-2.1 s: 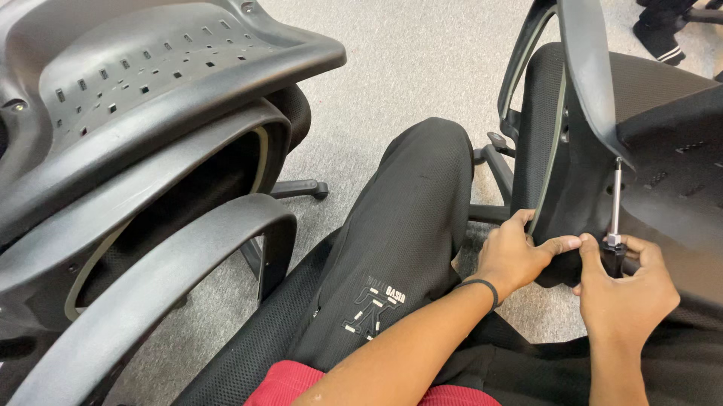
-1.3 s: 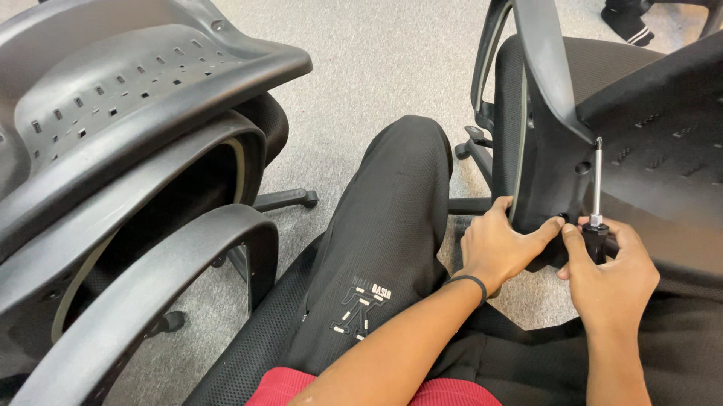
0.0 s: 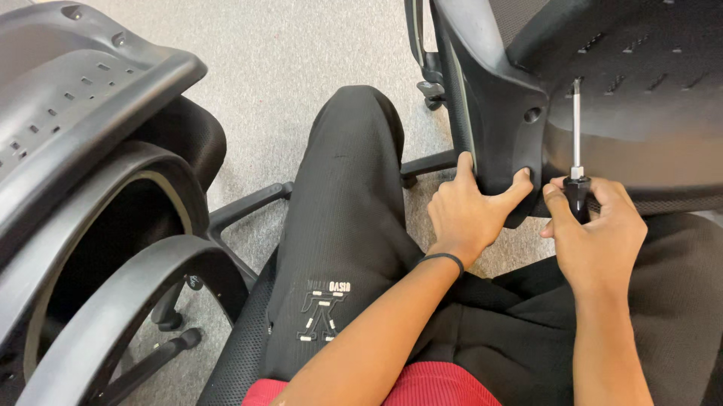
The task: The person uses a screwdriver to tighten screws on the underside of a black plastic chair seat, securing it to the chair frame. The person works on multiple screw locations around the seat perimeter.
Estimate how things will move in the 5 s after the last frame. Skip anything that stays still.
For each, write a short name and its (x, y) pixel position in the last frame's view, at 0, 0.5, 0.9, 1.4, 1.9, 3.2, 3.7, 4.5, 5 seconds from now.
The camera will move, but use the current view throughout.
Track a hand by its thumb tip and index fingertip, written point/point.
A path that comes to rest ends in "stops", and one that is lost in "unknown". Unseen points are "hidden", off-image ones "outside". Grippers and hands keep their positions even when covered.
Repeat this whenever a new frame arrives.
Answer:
black-handled screwdriver: (577, 170) (554, 180) (547, 193) (518, 232) (512, 226) (608, 262) (616, 261) (612, 243) (599, 218)
black office chair with perforated backrest: (593, 96) (586, 112) (618, 86) (576, 92) (550, 114) (550, 116) (570, 110) (569, 96) (561, 76)
left hand: (530, 176)/(481, 176) (509, 177)/(477, 161) (512, 166)/(467, 155) (494, 146)/(460, 179) (494, 146)/(478, 173) (551, 191)/(520, 200) (560, 188)/(528, 199) (543, 198)/(511, 207) (520, 185)/(495, 171)
right hand: (550, 189)/(558, 186) (522, 208)/(537, 193) (530, 230)/(553, 203) (516, 269)/(532, 247) (508, 264)/(528, 242) (670, 312)/(673, 312) (673, 312)/(692, 310) (701, 273)/(668, 293) (686, 259)/(705, 251)

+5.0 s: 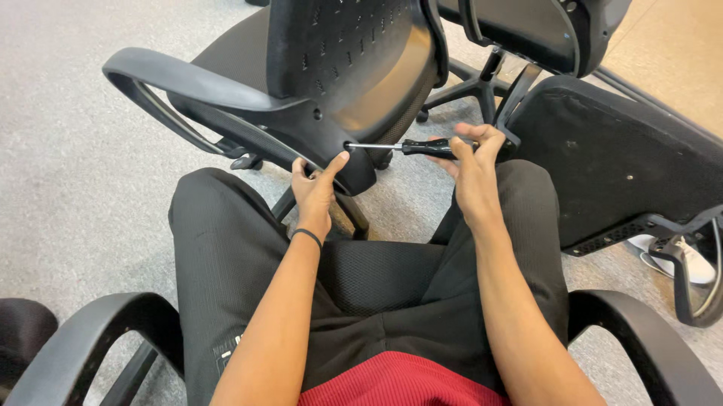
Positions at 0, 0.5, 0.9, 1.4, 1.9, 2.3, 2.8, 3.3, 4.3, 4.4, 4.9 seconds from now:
black-handled screwdriver: (406, 147) (404, 158) (403, 161) (403, 161) (406, 160) (410, 158) (417, 166) (410, 170) stops
black office chair with perforated backrest: (316, 70) (326, 81) (325, 86) (322, 85) (326, 85) (329, 82) (334, 73) (332, 74) (336, 80) stops
right hand: (462, 139)/(470, 128) (449, 152)/(451, 149) (460, 161)/(468, 151) (457, 156)/(455, 152) (460, 150)/(472, 144) (457, 149)/(449, 147) (480, 154)/(469, 165) (462, 162)/(451, 174) (445, 172)/(446, 171) (435, 190)/(443, 171) (448, 183)/(454, 166)

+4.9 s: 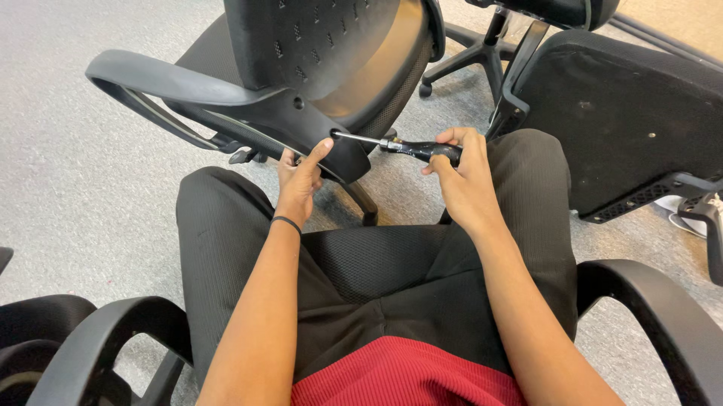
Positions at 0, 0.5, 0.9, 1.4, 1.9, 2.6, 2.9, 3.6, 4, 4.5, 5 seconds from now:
black-handled screwdriver: (392, 145) (392, 145) (386, 136) (378, 151) (376, 160) (380, 151) (376, 146) (381, 145) (381, 155) (339, 173) (344, 157)
black office chair with perforated backrest: (307, 60) (303, 59) (297, 69) (288, 60) (285, 70) (290, 65) (287, 66) (287, 60) (286, 61) (294, 78) (294, 85)
left hand: (329, 142)/(313, 144) (329, 143)/(314, 144) (322, 136)/(303, 137) (317, 133)/(298, 134) (317, 137)/(301, 135) (318, 135)/(295, 139) (314, 134)/(301, 135) (317, 133)/(306, 134) (316, 134)/(307, 132) (285, 118)/(281, 130) (282, 118)/(281, 128)
right hand: (435, 157)/(440, 138) (442, 145)/(446, 130) (425, 126)/(432, 129) (416, 159)/(419, 141) (419, 150)/(413, 174) (431, 141)/(425, 163) (417, 156)/(425, 144) (418, 153)/(422, 144) (414, 155)/(416, 163) (356, 188)/(357, 170) (368, 171)/(371, 150)

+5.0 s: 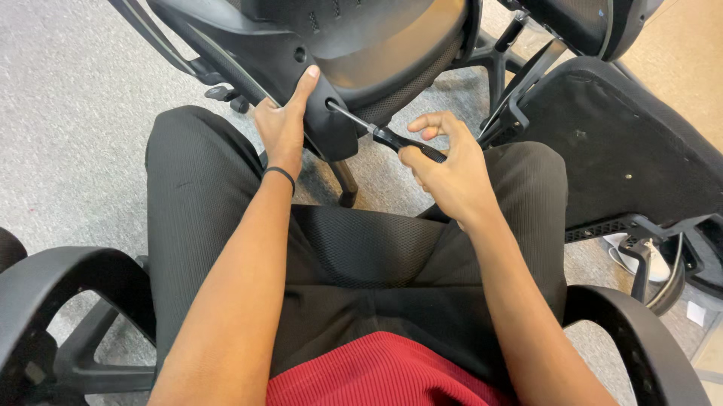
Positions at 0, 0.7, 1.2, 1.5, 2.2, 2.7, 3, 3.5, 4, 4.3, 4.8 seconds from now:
black-handled screwdriver: (378, 133) (357, 137) (352, 133) (346, 131) (330, 138) (323, 126) (314, 124) (329, 145) (335, 137) stops
black office chair with perforated backrest: (333, 39) (333, 35) (340, 27) (341, 27) (330, 31) (326, 24) (326, 20) (325, 20) (329, 33) (325, 35) (325, 46)
left hand: (312, 73)/(304, 84) (275, 55)/(280, 98) (263, 48)/(272, 75) (263, 44)/(275, 74) (252, 50)/(265, 77) (239, 42)/(253, 62) (240, 42)/(250, 67) (249, 47)/(254, 72) (245, 50)/(262, 71) (250, 49)/(270, 72) (247, 52)/(269, 74)
right hand: (401, 154)/(409, 133) (375, 165)/(377, 139) (376, 151)/(389, 147) (374, 175)/(388, 149) (354, 179)/(377, 159) (338, 159)/(352, 137) (347, 131)/(351, 152) (349, 191)/(365, 160) (367, 157)/(365, 165) (372, 149)/(369, 171) (355, 175)/(364, 164)

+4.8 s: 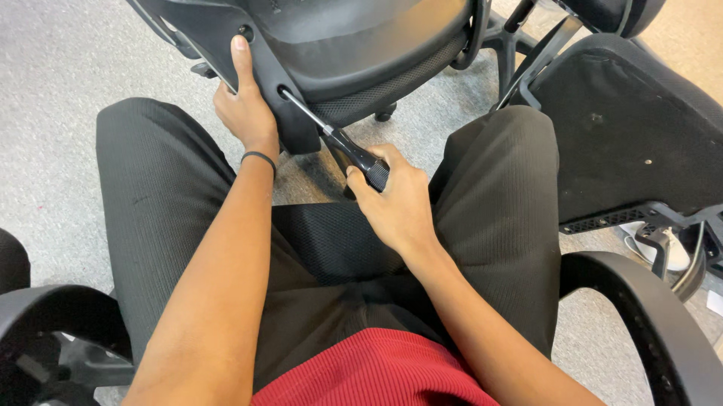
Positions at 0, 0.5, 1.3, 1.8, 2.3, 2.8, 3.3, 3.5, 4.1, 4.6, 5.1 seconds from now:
black-handled screwdriver: (332, 134) (320, 145) (331, 132) (344, 135) (342, 138) (335, 133) (346, 126) (330, 127) (343, 135) (479, 105) (457, 100)
black office chair with perforated backrest: (319, 34) (326, 22) (313, 28) (335, 40) (325, 35) (321, 38) (324, 31) (307, 29) (316, 16) (297, 17) (290, 42)
left hand: (236, 42)/(262, 65) (240, 40)/(260, 59) (240, 46)/(265, 79) (261, 44)/(273, 75) (259, 45)/(276, 74) (252, 44)/(274, 77) (255, 47)/(274, 69) (240, 43)/(257, 71) (214, 40)/(215, 91) (255, 86)/(248, 110) (332, 89)/(394, 76)
right hand: (353, 170)/(362, 157) (325, 191)/(342, 165) (350, 145)/(357, 146) (349, 156)/(362, 141) (351, 157)/(356, 161) (345, 144)/(348, 157) (358, 148)/(365, 128) (339, 146)/(347, 135) (350, 139)/(355, 167) (444, 121)/(448, 141) (415, 132)/(435, 130)

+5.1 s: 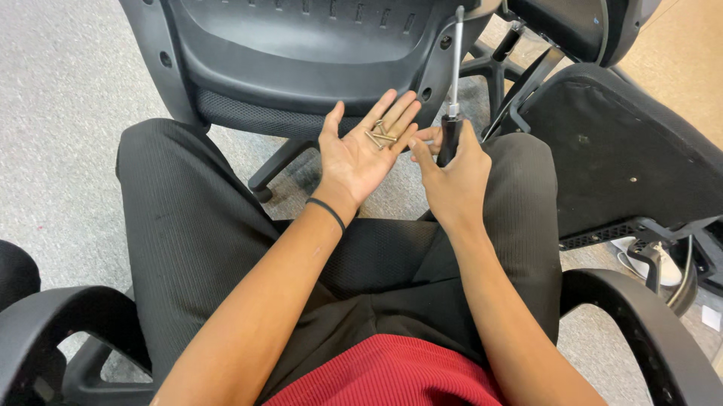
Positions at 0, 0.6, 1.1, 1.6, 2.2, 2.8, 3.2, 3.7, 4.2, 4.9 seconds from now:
black-handled screwdriver: (453, 109) (427, 120) (412, 146) (451, 78) (449, 76) (446, 72) (446, 71) (447, 70) (462, 68) (475, 84)
black office chair with perforated backrest: (305, 47) (305, 47) (305, 47) (305, 47) (313, 59) (327, 26) (333, 20) (335, 20) (335, 21) (341, 22)
bunch of metal screws: (381, 135) (401, 159) (404, 182) hidden hidden hidden hidden hidden hidden hidden
single metal screw: hidden hidden (406, 175) (432, 97) hidden hidden hidden hidden hidden hidden
left hand: (338, 102)/(395, 91) (385, 109)/(437, 121) (395, 138)/(429, 159) (378, 149)/(397, 152) (374, 153)/(387, 161) (372, 152)/(381, 161) (373, 154)/(382, 164) (370, 155)/(379, 163) (368, 154)/(378, 164) (374, 161)/(382, 170)
right hand: (415, 139)/(433, 136) (407, 150)/(423, 146) (413, 172)/(416, 168) (437, 101)/(438, 97) (430, 95)/(458, 81) (435, 92)/(446, 88) (438, 92)/(449, 90) (440, 92)/(450, 80) (446, 90)/(472, 82) (445, 91)/(453, 98)

